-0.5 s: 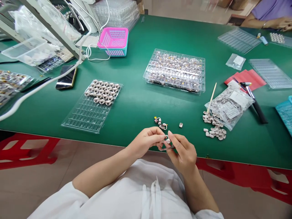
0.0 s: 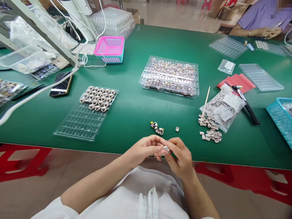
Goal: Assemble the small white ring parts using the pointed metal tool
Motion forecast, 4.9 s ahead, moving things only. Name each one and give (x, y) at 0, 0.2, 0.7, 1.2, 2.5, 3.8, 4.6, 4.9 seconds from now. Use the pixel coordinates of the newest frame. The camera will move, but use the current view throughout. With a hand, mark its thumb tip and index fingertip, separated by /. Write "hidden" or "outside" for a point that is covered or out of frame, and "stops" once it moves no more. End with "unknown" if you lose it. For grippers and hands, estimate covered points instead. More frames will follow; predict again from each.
pointed metal tweezers: (165, 160) (166, 162) (167, 169) (165, 166) (176, 153) (182, 143) (181, 149) (182, 152)
left hand: (166, 149)/(167, 145) (166, 165)/(171, 138) (169, 164)/(173, 144) (166, 158)/(169, 144) (166, 140)/(166, 146) (163, 142)/(163, 147) (164, 145)/(161, 153) (164, 146)/(161, 154)
right hand: (165, 151)/(162, 142) (166, 155)/(162, 146) (166, 156)/(162, 152) (163, 153)/(159, 150) (168, 147)/(164, 138) (171, 140)/(163, 138) (166, 147)/(163, 139) (166, 148)/(161, 141)

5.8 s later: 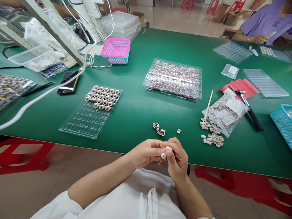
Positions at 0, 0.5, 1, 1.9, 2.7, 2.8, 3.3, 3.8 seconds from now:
white ring part: (166, 152) (165, 158) (163, 159) (162, 152) (156, 152) (155, 152) (155, 152) (158, 148)
pointed metal tweezers: (175, 171) (170, 182) (170, 184) (171, 164) (176, 167) (176, 168) (176, 168) (177, 157)
left hand: (168, 150)/(169, 153) (170, 174)/(176, 145) (168, 175)/(172, 151) (163, 159)/(169, 143) (162, 147)/(159, 150) stops
right hand: (169, 152)/(162, 145) (163, 160)/(160, 154) (163, 162)/(160, 158) (164, 155)/(162, 143) (165, 154)/(163, 147) (165, 154)/(163, 146) (166, 152)/(162, 146) (167, 151)/(165, 143)

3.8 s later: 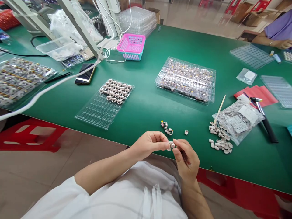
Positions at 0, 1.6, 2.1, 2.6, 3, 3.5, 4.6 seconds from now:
white ring part: (171, 145) (115, 112) (98, 94) (109, 98) (105, 96) stops
white ring part: (169, 131) (169, 131) (169, 131) (169, 131) (169, 131) (170, 132) (171, 144)
pointed metal tweezers: (185, 157) hidden hidden hidden (197, 141) (177, 138) (178, 148)
left hand: (172, 145)/(167, 146) (114, 112)/(115, 112) (98, 98)/(98, 97) (100, 98)/(104, 98) (141, 123)/(144, 119) (167, 134)/(172, 131) (169, 145)/(171, 145)

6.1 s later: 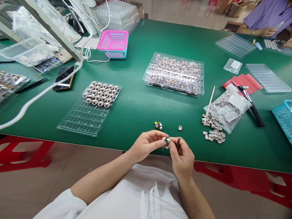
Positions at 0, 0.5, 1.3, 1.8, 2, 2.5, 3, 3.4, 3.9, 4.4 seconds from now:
pointed metal tweezers: (178, 145) (177, 143) (176, 150) (177, 149) (177, 148) (175, 150) (177, 150) (176, 151) (174, 148) (178, 149)

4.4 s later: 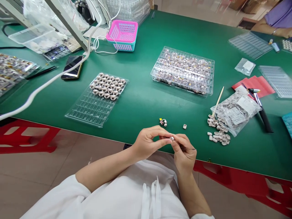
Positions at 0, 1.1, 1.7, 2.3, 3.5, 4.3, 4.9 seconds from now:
white ring part: (172, 139) (168, 144) (167, 148) (171, 140) (170, 141) (167, 135) (170, 135)
pointed metal tweezers: (182, 147) (180, 150) (179, 152) (182, 146) (187, 145) (175, 138) (185, 138)
left hand: (171, 142)/(174, 138) (170, 151)/(167, 140) (168, 155)/(167, 141) (168, 142)/(166, 140) (173, 144)/(171, 141) (165, 136)/(167, 131) unknown
right hand: (171, 142)/(174, 137) (169, 147)/(167, 144) (167, 150)/(165, 146) (176, 142)/(172, 137) (176, 141)/(173, 137) (171, 139)/(169, 136) (175, 139)/(174, 136)

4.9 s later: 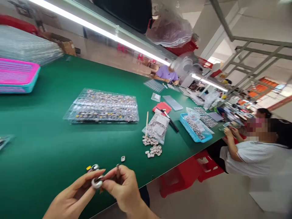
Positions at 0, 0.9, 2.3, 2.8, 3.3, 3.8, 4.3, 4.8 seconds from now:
white ring part: (97, 182) (97, 188) (99, 194) (103, 184) (102, 182) (101, 181) (98, 181) (96, 186)
pointed metal tweezers: (118, 173) (118, 178) (113, 187) (113, 175) (113, 173) (109, 172) (111, 184) (112, 193)
right hand: (101, 184)/(106, 179) (105, 187)/(103, 187) (104, 194)/(102, 197) (103, 185)/(105, 188) (103, 183)/(105, 186) (102, 182)/(103, 186) (101, 188)/(98, 192) (103, 193)/(96, 195)

